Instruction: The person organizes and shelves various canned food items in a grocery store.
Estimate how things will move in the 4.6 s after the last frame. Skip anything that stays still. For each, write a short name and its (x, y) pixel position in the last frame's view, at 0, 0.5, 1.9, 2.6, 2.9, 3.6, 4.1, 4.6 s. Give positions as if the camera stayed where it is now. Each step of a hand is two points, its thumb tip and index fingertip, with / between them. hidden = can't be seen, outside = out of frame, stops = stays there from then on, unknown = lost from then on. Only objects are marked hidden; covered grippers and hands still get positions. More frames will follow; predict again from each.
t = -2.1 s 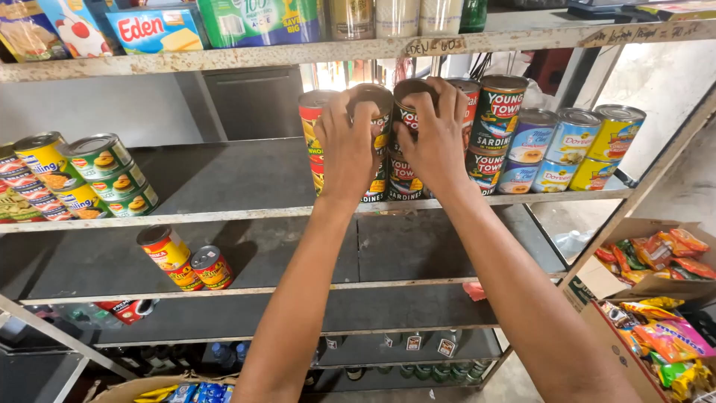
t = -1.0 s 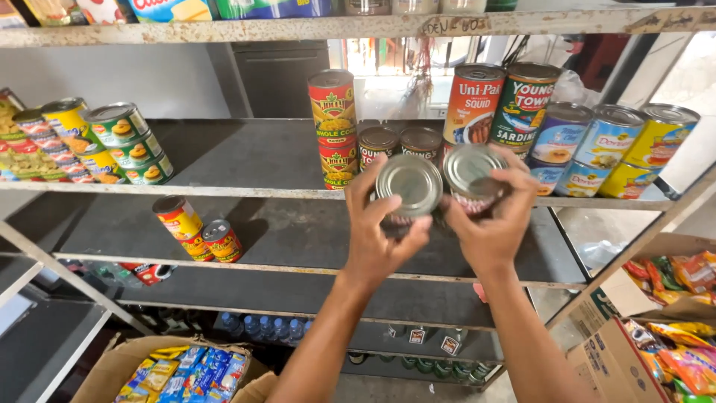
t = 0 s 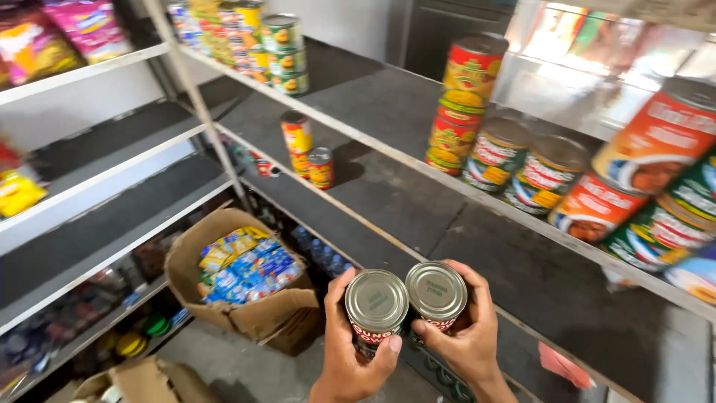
green Young's Town sardine can: (376, 308) (80, 351) outside outside outside outside outside outside
green Young's Town sardine can: (436, 297) (190, 308) outside outside outside outside outside outside
left hand: (393, 340)/(350, 273) (228, 360)/(181, 310) outside outside outside outside outside outside
right hand: (414, 323)/(448, 265) (260, 333)/(274, 263) outside outside outside outside outside outside

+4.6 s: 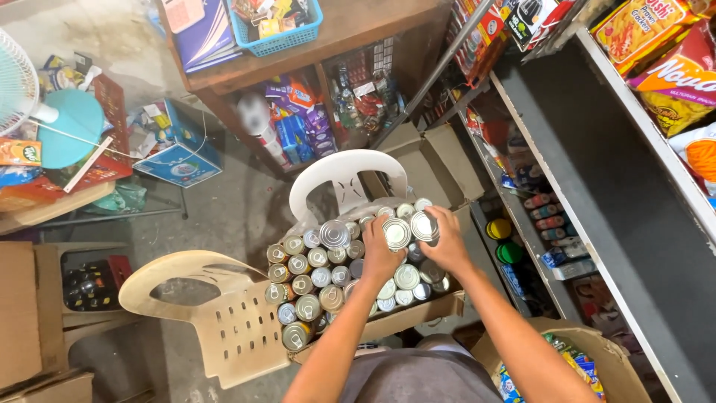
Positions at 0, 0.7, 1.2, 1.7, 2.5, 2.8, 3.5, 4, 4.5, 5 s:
green Young's Town sardine can: (395, 234) (404, 220) (405, 220) (407, 225) (410, 229) (434, 173) stops
green Young's Town sardine can: (424, 226) (438, 211) (432, 211) (431, 211) (433, 208) (456, 155) stops
left hand: (405, 251)/(386, 214) (412, 237)/(394, 200) (413, 238)/(395, 199) (412, 245)/(401, 206) (414, 252)/(396, 206) (406, 268)/(386, 228) (422, 293)/(401, 255) (504, 323)/(502, 282) outside outside
right hand: (421, 242)/(427, 207) (433, 226)/(445, 193) (427, 224)/(438, 193) (429, 225)/(436, 192) (431, 228)/(440, 189) (444, 240)/(463, 205) (471, 276)/(492, 248) (569, 331)/(607, 311) outside outside

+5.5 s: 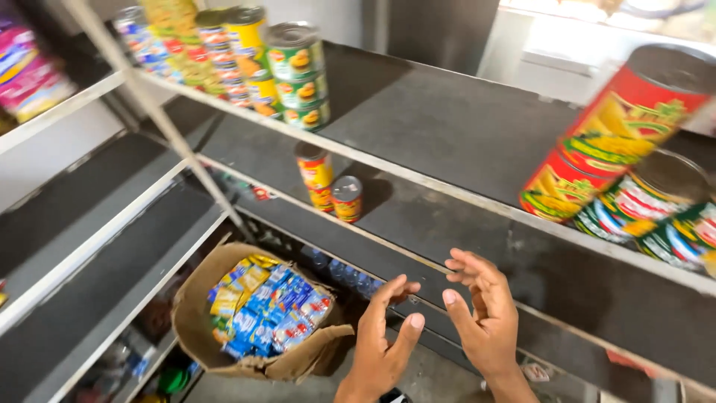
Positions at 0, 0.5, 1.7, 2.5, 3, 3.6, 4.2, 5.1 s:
green Young's Town sardine can: (640, 199) (640, 199) (714, 210) (677, 261) (689, 351) (562, 398) outside outside
green Young's Town sardine can: (691, 237) (691, 237) outside outside outside (642, 377) outside outside
left hand: (420, 318)/(403, 278) (504, 352)/(501, 304) outside (676, 303)/(664, 301) (688, 386)/(679, 379) outside outside outside
right hand: (447, 294)/(464, 258) (535, 348)/(574, 322) outside outside outside outside/(646, 329) outside/(386, 387) outside

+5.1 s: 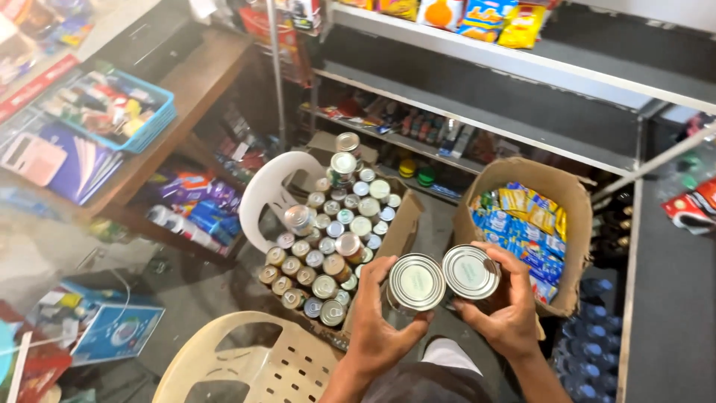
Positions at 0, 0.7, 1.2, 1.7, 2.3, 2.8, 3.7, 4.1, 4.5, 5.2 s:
green Young's Town sardine can: (415, 284) (348, 289) (316, 308) (308, 320) (287, 305) (290, 292) (314, 269) stops
green Young's Town sardine can: (470, 274) (384, 266) (331, 245) (316, 246) (314, 248) (314, 251) (328, 231) stops
left hand: (426, 315)/(392, 259) (366, 304)/(320, 276) (332, 317)/(297, 298) (325, 327)/(289, 310) (303, 309)/(267, 298) (298, 295)/(276, 282) (324, 296)/(304, 292) (358, 298)/(348, 287) (405, 301)/(389, 271) (516, 348)/(520, 318)
right hand: (454, 305)/(489, 252) (383, 288)/(379, 243) (330, 259)/(323, 232) (316, 261)/(310, 237) (318, 263)/(309, 235) (328, 281)/(318, 250) (354, 282)/(351, 251) (386, 284)/(389, 259) (413, 282)/(425, 255) (572, 366)/(613, 345)

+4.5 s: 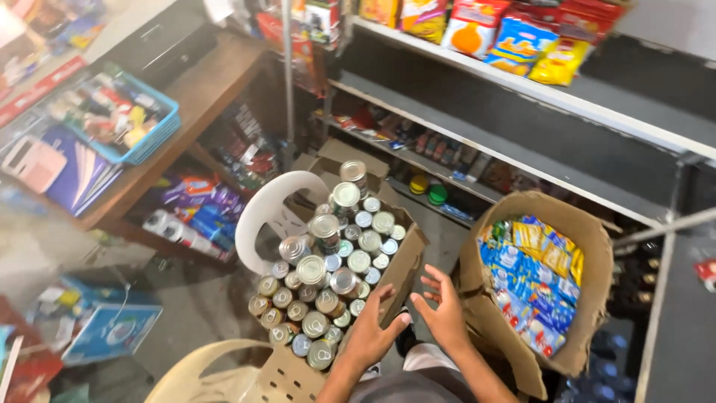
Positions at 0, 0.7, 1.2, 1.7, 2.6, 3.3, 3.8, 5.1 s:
left hand: (406, 318)/(389, 286) (524, 380)/(529, 346) outside outside unknown
right hand: (414, 296)/(427, 268) (582, 400)/(626, 379) outside unknown

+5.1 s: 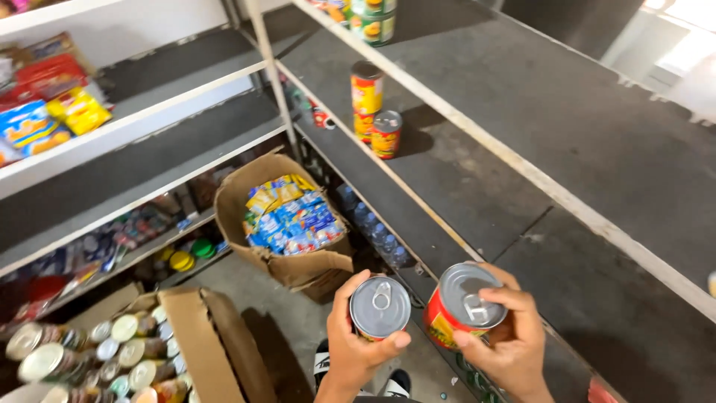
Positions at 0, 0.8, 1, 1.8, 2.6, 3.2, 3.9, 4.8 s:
red Jolly whole corn can: (465, 305) (212, 339) (157, 345) (78, 359) (80, 391) outside stops
red Jolly whole corn can: (379, 311) (251, 365) (219, 375) (178, 388) (166, 394) outside outside (162, 397)
left hand: (406, 338)/(368, 275) (217, 384)/(169, 351) (174, 390)/(126, 368) (124, 388)/outside outside outside outside outside
right hand: (456, 335)/(484, 293) (249, 367)/(247, 304) (206, 373)/(192, 313) (135, 368)/(101, 337) (129, 379)/(90, 377) (123, 393)/(89, 389) (127, 395)/(85, 397) (129, 392)/(86, 389)

